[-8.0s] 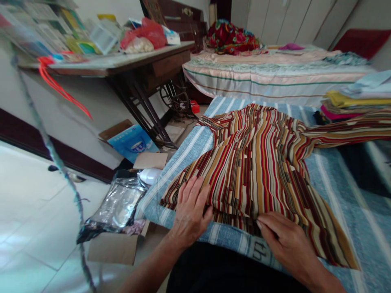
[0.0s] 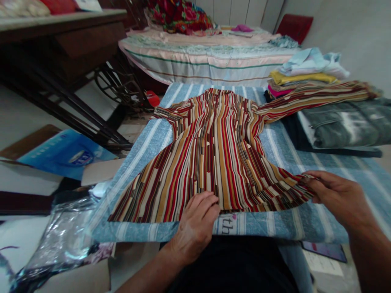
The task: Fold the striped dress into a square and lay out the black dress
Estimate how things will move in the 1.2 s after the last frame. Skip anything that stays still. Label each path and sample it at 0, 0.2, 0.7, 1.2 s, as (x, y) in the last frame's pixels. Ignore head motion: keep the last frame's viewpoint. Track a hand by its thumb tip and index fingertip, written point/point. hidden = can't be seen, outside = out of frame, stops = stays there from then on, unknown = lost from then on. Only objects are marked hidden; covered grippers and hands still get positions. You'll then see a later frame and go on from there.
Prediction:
left hand: (213, 213)/(221, 212) (214, 212)/(220, 216) (217, 217)/(223, 210) (218, 210)/(223, 202)

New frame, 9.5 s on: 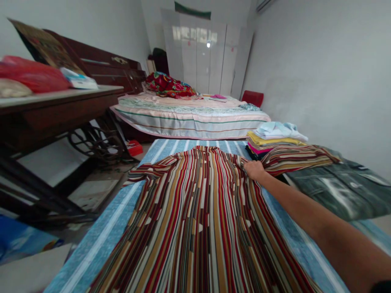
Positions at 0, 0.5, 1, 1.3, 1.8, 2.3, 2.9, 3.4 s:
striped long-sleeved dress: (202, 208) (203, 213) (205, 222) (208, 229) (207, 225) (208, 229) stops
right hand: (242, 170)/(244, 165) (208, 200)/(208, 185) (207, 204)/(208, 188) outside/(219, 270) outside outside outside outside

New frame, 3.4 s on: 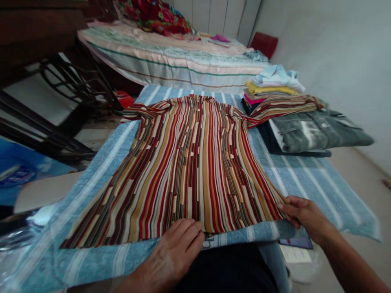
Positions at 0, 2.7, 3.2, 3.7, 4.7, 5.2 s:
left hand: (197, 243)/(206, 238) (90, 227)/(81, 236) unknown
right hand: (278, 204)/(288, 213) (285, 205)/(289, 217) (282, 206)/(286, 205) (283, 189)/(280, 183) (257, 234)/(247, 230) (260, 228)/(251, 224)

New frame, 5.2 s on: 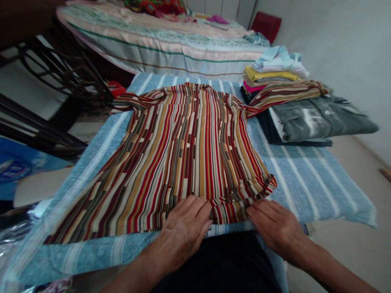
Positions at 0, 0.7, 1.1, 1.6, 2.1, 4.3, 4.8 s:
striped long-sleeved dress: (192, 144) (190, 143) (190, 144) (191, 148) (186, 155) (186, 147) (185, 146)
left hand: (208, 219)/(213, 211) (213, 220)/(217, 225) (216, 225)/(217, 230) (148, 230)/(155, 224) (130, 247)/(139, 235) unknown
right hand: (257, 217)/(247, 215) (264, 212)/(256, 211) (263, 219)/(256, 212) (259, 228)/(251, 222) (165, 247)/(156, 244) (158, 250)/(163, 241) (243, 193)/(247, 176)

